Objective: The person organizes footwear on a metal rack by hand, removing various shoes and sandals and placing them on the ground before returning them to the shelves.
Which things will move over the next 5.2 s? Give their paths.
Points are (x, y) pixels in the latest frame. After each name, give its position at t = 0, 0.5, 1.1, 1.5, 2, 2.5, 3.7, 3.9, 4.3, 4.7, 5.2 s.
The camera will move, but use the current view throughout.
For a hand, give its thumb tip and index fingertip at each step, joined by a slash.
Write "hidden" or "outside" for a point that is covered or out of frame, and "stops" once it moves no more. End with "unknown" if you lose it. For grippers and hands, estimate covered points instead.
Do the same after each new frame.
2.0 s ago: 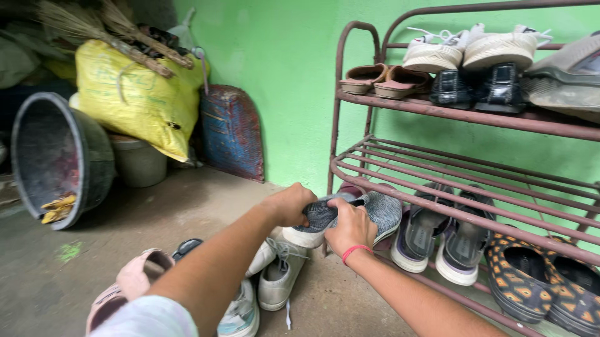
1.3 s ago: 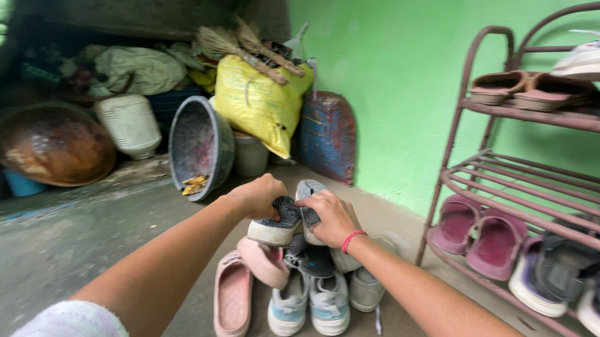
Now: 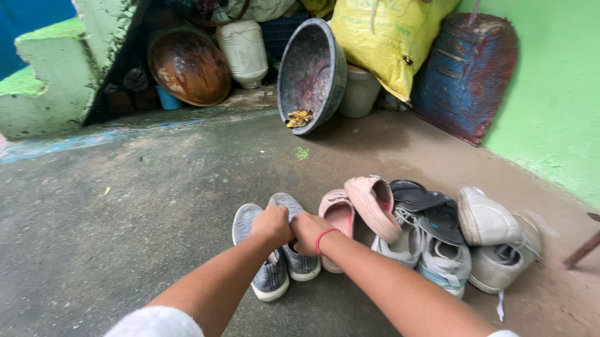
gray knit slip-on shoe: (260, 253) (268, 226) stops
gray knit slip-on shoe: (296, 238) (297, 217) stops
magenta flip-flop: outside outside outside outside outside outside outside outside outside outside (547, 214)
left hand: (288, 235)/(282, 223) (413, 199)/(406, 190) outside outside outside outside (597, 260)/(595, 242) outside/(566, 234) outside/(577, 239) (578, 213)/(572, 231) (487, 193)/(474, 207)
right hand: (303, 247)/(296, 241) (416, 206)/(414, 200) outside outside outside outside outside outside outside outside (527, 252)/(531, 252)

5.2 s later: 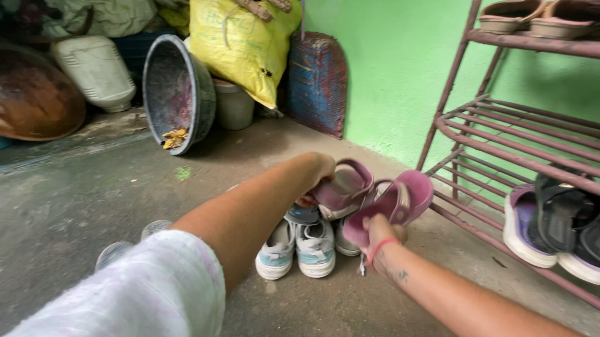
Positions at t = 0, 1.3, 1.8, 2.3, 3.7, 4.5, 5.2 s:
magenta flip-flop: (343, 188) (119, 265) (142, 267) stops
magenta flip-flop: (389, 208) (203, 237) (212, 272) stops
black strappy sandal: (559, 213) (559, 213) (559, 213) (559, 213) (557, 192) (526, 214) (326, 184)
black strappy sandal: (591, 234) (591, 234) (591, 234) (591, 234) outside (573, 228) (363, 180)
left hand: (330, 179)/(324, 193) (181, 225)/(184, 234) (233, 178)/(232, 189) (362, 168)/(353, 175) (550, 236)/(565, 216) (535, 223)/(545, 217) (342, 194)/(347, 176)
right hand: (366, 221)/(372, 220) (210, 254)/(219, 243) (261, 192)/(265, 191) (392, 185)/(398, 184) (554, 226)/(555, 202) (530, 212)/(530, 212) (338, 171)/(334, 172)

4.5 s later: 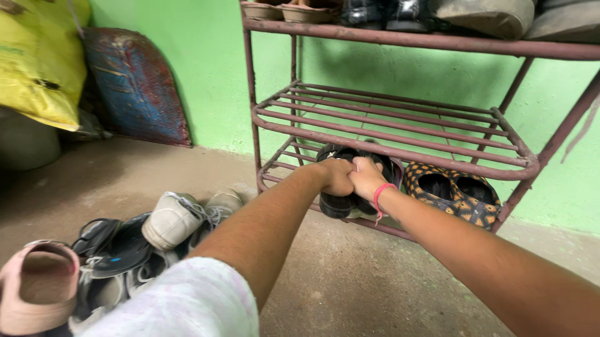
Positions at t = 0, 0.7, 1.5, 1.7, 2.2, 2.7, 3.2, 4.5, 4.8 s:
black strappy sandal: (336, 180) (115, 221) outside outside outside stops
black strappy sandal: (373, 178) (174, 198) outside outside outside stops
purple slide with white sole: (395, 178) (395, 178) (395, 178) (395, 178) (395, 178) (395, 178) (395, 178) (387, 180) (374, 189)
left hand: (348, 183)/(356, 174) (147, 223)/(161, 196) outside outside (25, 271)/(32, 227) (246, 202)/(241, 163) (375, 202)/(369, 164) (374, 218)/(352, 170) (362, 207)/(339, 168)
right hand: (347, 173)/(349, 172) (148, 194)/(143, 197) outside outside (21, 245)/(16, 231) (240, 179)/(234, 169) (369, 182)/(370, 163) (356, 170)/(365, 165) (346, 158)/(353, 167)

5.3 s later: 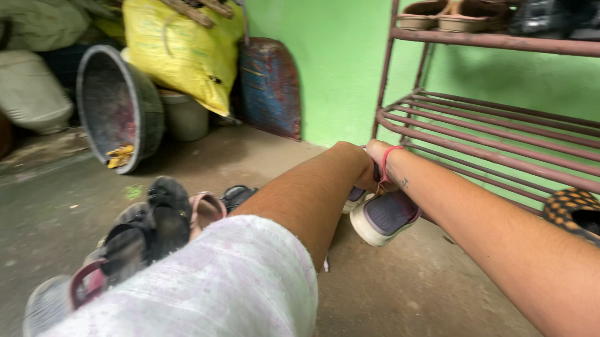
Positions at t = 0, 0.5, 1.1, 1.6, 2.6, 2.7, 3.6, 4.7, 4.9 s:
purple slide with white sole: (356, 194) (241, 194) (147, 219) (157, 216) (176, 205) stops
purple slide with white sole: (385, 211) (280, 201) (199, 208) (204, 218) (216, 221) stops
black and orange patterned shoe: (574, 213) (574, 213) (574, 213) (574, 213) (574, 213) (574, 213) outside (591, 231) (572, 217)
left hand: (383, 201)/(369, 181) (274, 195)/(271, 177) (185, 237)/(181, 202) (203, 230)/(203, 208) (390, 199)/(383, 181) (435, 205)/(427, 185) (596, 284)/(587, 231) (576, 274)/(574, 221) (567, 259)/(565, 209)
right hand: (366, 152)/(357, 159) (260, 145)/(254, 156) (172, 182)/(185, 188) (206, 190)/(212, 194) (392, 165)/(386, 171) (432, 172)/(428, 179) (580, 268)/(579, 233) (571, 241)/(578, 236) (562, 223)/(559, 220)

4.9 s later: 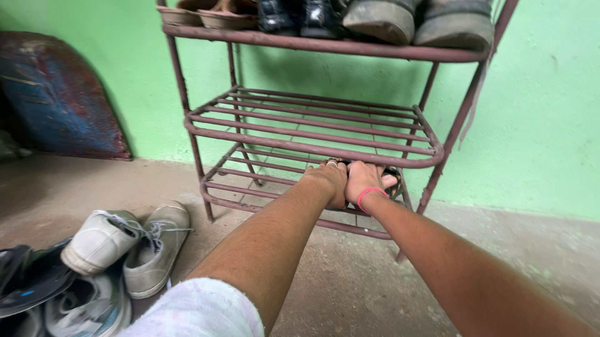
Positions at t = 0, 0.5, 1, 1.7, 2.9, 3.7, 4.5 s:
black and orange patterned shoe: (334, 178) (271, 192) (63, 191) outside outside stops
black and orange patterned shoe: (384, 182) (311, 194) (172, 185) outside outside stops
left hand: (345, 210)/(340, 170) (278, 201)/(283, 171) (137, 188)/(129, 161) outside (27, 241)/(28, 179) (235, 18)/outside outside
right hand: (344, 181)/(344, 178) (284, 191)/(301, 170) (153, 148)/(171, 147) outside (20, 207)/(33, 186) (243, 12)/outside outside

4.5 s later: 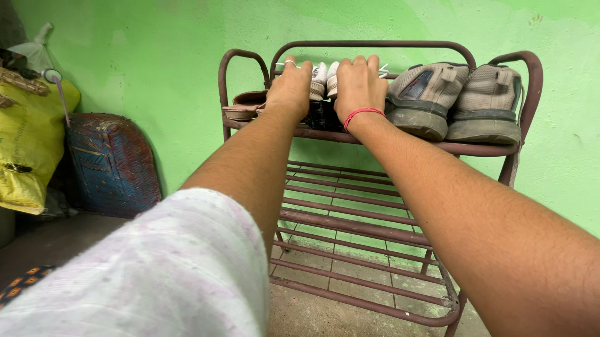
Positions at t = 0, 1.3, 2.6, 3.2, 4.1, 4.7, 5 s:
white lace-up sneaker: (307, 81) (102, 134) (1, 321) (8, 300) stops
white lace-up sneaker: (347, 81) (154, 101) (55, 309) (73, 292) (73, 292) (73, 292) hidden
glossy black shoe: (321, 114) (321, 114) (321, 114) (321, 114) (321, 114) (329, 112) (337, 87)
left hand: (296, 101)/(306, 71) (92, 171)/(97, 138) outside/(62, 289) (119, 295)/(105, 248) (322, 132)/(317, 103) (323, 129)/(319, 102) (331, 113)/(321, 86)
right hand: (348, 98)/(348, 78) (166, 142)/(149, 129) outside/(93, 297) (114, 311)/(119, 257) (318, 138)/(325, 96) (329, 139)/(348, 112) (354, 122)/(362, 105)

